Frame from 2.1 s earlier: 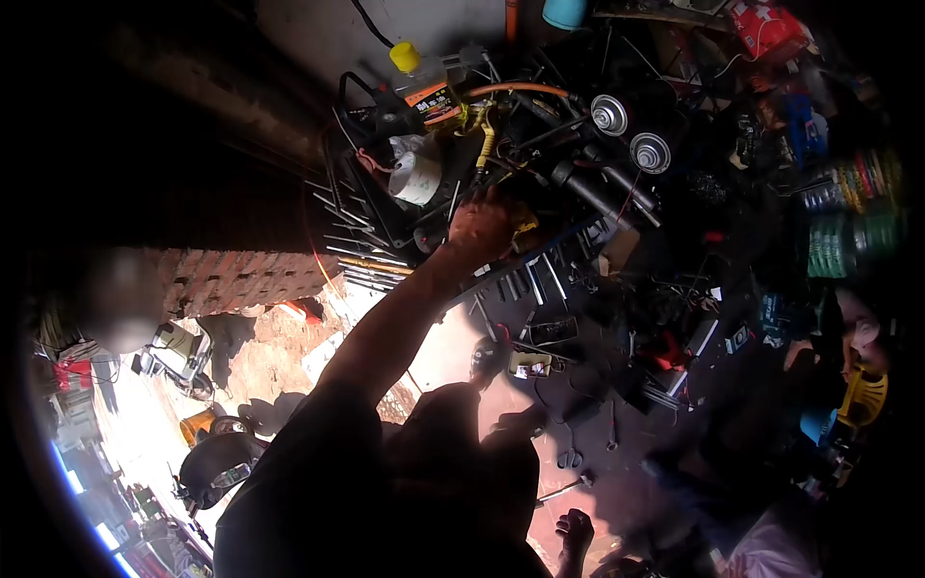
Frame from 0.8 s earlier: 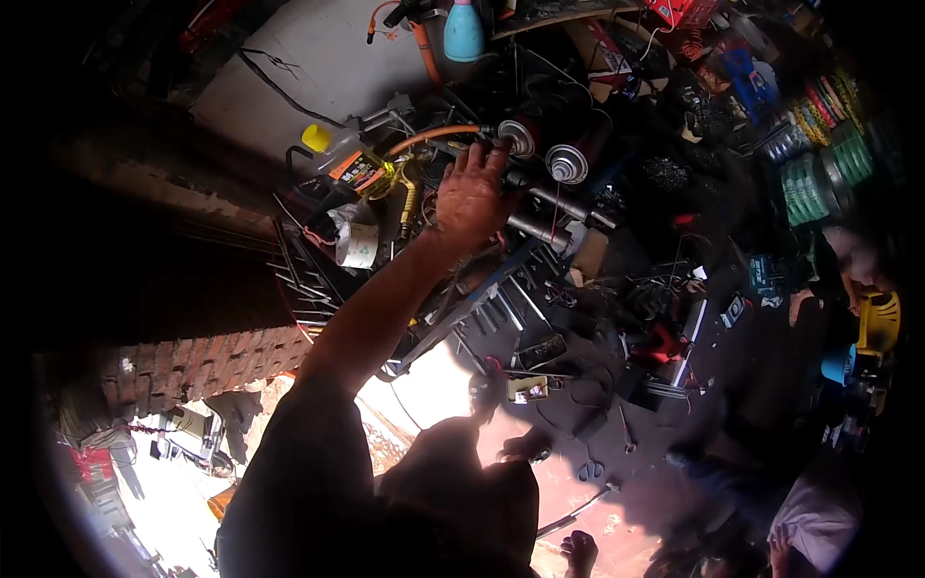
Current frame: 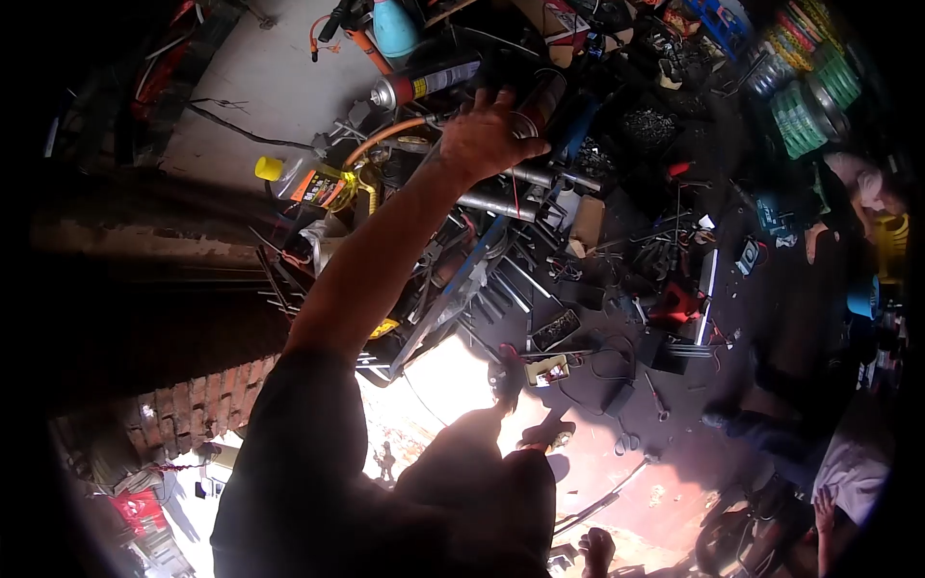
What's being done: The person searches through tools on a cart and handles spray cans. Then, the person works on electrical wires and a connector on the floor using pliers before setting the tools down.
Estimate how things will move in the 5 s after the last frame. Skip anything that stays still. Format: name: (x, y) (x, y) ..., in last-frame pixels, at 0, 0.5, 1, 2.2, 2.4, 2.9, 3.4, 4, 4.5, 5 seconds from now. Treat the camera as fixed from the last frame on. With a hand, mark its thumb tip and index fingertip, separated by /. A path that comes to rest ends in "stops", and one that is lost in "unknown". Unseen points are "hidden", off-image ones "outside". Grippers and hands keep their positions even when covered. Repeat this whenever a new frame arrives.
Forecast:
spray can: (536, 111) (474, 78) (472, 84) (472, 84) (472, 84) (472, 84) (472, 84) (472, 84) (472, 84) hidden
left hand: (532, 153)/(510, 99) (450, 108)/(437, 70) (520, 279)/(532, 260) unknown
right hand: (593, 531)/(589, 532) (577, 541)/(576, 539) (584, 534)/(581, 533) (661, 495)/(659, 493) (678, 452)/(674, 453) (739, 426)/(739, 423) (773, 415)/(777, 407) (809, 401)/(805, 396) (834, 372)/(827, 371) (847, 331)/(839, 334)

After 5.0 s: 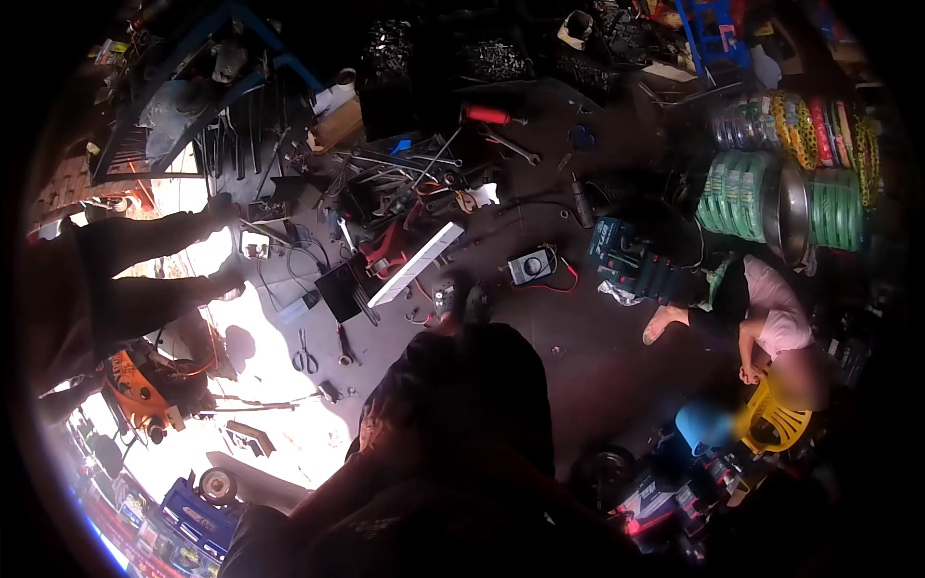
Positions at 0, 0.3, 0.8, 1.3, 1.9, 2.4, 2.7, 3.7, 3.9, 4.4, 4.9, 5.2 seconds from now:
black plastic tool bin: hidden hidden (686, 174) (686, 174) (686, 174) (674, 188) (653, 199) stops
left hand: (450, 401)/(446, 386) (427, 405)/(422, 391) (473, 368)/(462, 364) (472, 364)/(468, 361) (581, 254)/(585, 245) (584, 232)/(587, 226) (574, 235)/(576, 228) (569, 236)/(571, 228) stops
right hand: (468, 464)/(464, 453) (482, 447)/(475, 437) (559, 297)/(563, 292) (639, 336)/(639, 337) (676, 228)/(683, 222) (657, 223)/(657, 221) (659, 222)/(663, 209) (643, 219)/(654, 207) (658, 209)/(661, 199) (643, 211)/(662, 203) (685, 205)/(683, 202) (692, 207)/(690, 207)

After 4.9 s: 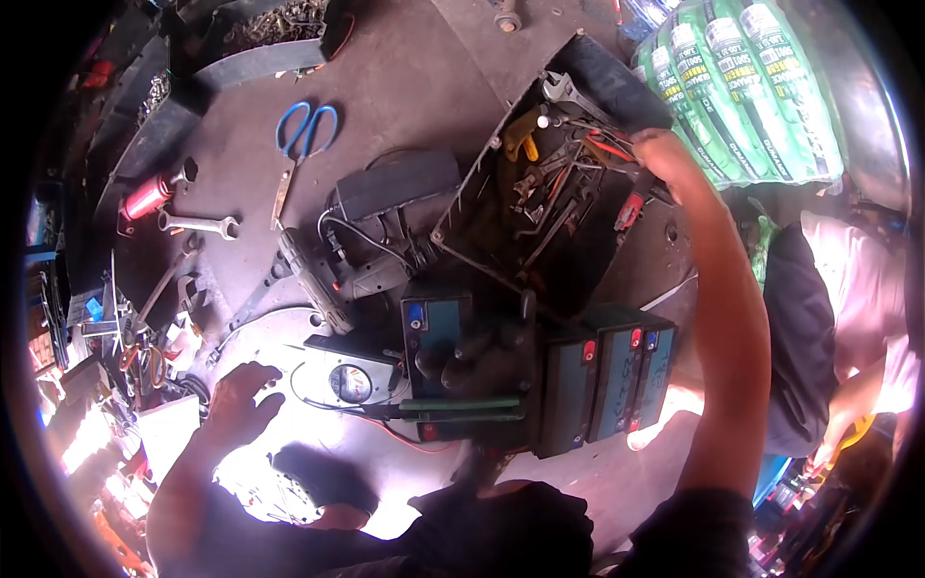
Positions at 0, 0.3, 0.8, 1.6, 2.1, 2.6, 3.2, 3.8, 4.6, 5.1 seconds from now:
red-handled cutters: (610, 144) (637, 142) hidden hidden hidden hidden hidden hidden hidden hidden
flat white box: (169, 433) (169, 433) (169, 433) (188, 521) outside hidden hidden hidden hidden hidden
long green-handled screwdriver: hidden hidden hidden (131, 369) (131, 369) (131, 369) (131, 369) (131, 369) (102, 371) (83, 376)
left hand: (277, 399)/(275, 378) (277, 402)/(275, 382) (243, 440)/(240, 425) (194, 531)/(186, 528) outside (239, 531)/(234, 534) (243, 508)/(237, 505) (234, 508)/(232, 510) (151, 492)/(136, 486) (130, 465)/(120, 467)
right hand: (636, 150)/(628, 145) (659, 149)/(653, 151) (543, 94)/(551, 70) (204, 366)/(193, 348) (152, 385)/(147, 359) (158, 411)/(151, 397) (110, 398)/(102, 384) (132, 379)/(104, 351) (123, 354)/(115, 351) (102, 343)/(103, 333)

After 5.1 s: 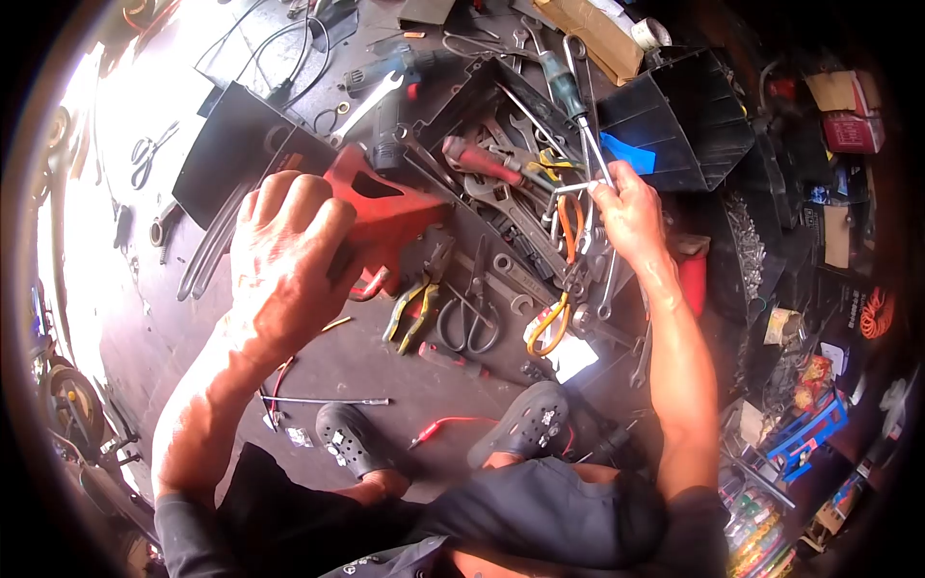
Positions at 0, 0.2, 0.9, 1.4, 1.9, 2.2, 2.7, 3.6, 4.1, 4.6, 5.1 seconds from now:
long green-handled screwdriver: (568, 95) (555, 74) (493, 101) stops
dark and yellow-handled pliers: (551, 165) (551, 165) (551, 165) (551, 165) (551, 165) (551, 165) (470, 182) (106, 348) (237, 332) (474, 313) (552, 217)
left hand: (354, 255)/(342, 222) (354, 243)/(350, 221) (340, 252)/(342, 243) (341, 251)/(344, 234) (344, 252)/(342, 237) (345, 252)/(339, 240) (354, 278)/(358, 238) outside/(199, 549) (222, 520)/(251, 485) (358, 481)/(361, 444) (303, 426)/(294, 409)
right hand: (599, 184)/(604, 177) (595, 157)/(600, 150) (562, 172)/(555, 147) (504, 154)/(515, 127) (519, 149)/(509, 94) (517, 138)/(510, 96) (483, 157)/(485, 128) unknown

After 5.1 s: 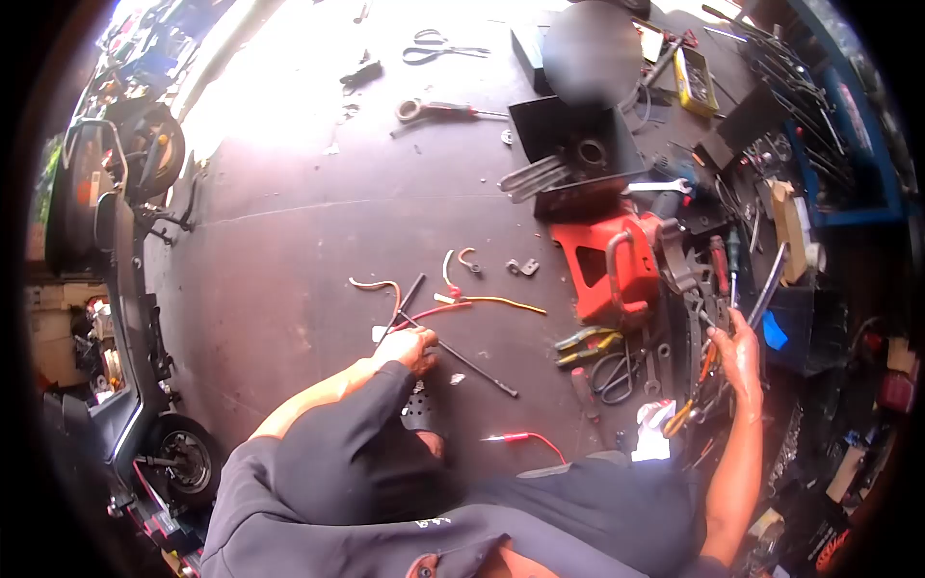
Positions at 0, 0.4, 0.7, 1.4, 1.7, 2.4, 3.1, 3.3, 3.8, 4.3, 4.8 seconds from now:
dark and yellow-handled pliers: (717, 341) (701, 315) (703, 319) (699, 328) (703, 327) (706, 321) hidden hidden hidden hidden hidden
black charger cable with connector: hidden hidden hidden (562, 75) (573, 64) (607, 32) (612, 81) (500, 280) (444, 317) (451, 312) (451, 313)
left hand: (433, 360)/(432, 341) (426, 317)/(422, 306) (400, 297)/(395, 292) (425, 260)/(420, 250) (458, 176)/(451, 168) (615, 11)/outside (595, 96)/(602, 56) (467, 278)/(476, 237) (411, 321)/(419, 297) (418, 317)/(430, 293) (421, 316)/(433, 292)
right hand: (715, 332)/(720, 314) (698, 336)/(707, 315) (702, 338)/(710, 323) (698, 340)/(710, 324) (703, 340)/(715, 321) (704, 333)/(719, 313) (690, 276)/(710, 232) (498, 275)/(498, 193) (424, 325)/(427, 292) (431, 317)/(432, 285) (430, 314)/(433, 281)

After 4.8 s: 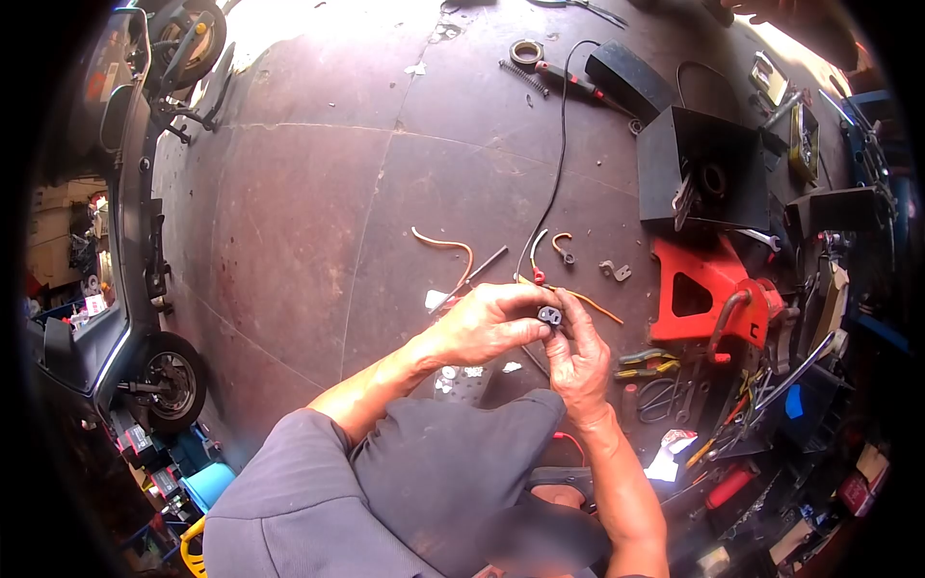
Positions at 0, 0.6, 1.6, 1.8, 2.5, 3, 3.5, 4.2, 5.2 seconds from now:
black charger cable with connector: (549, 315) (549, 318) (565, 356) hidden hidden hidden hidden hidden hidden
left hand: (546, 332)/(563, 305) (539, 332)/(559, 304) (578, 387)/(588, 369) (730, 508)/(743, 487) unknown
right hand: (550, 328)/(562, 289) (545, 332)/(556, 289) (671, 502)/(680, 486) outside/(716, 565) unknown

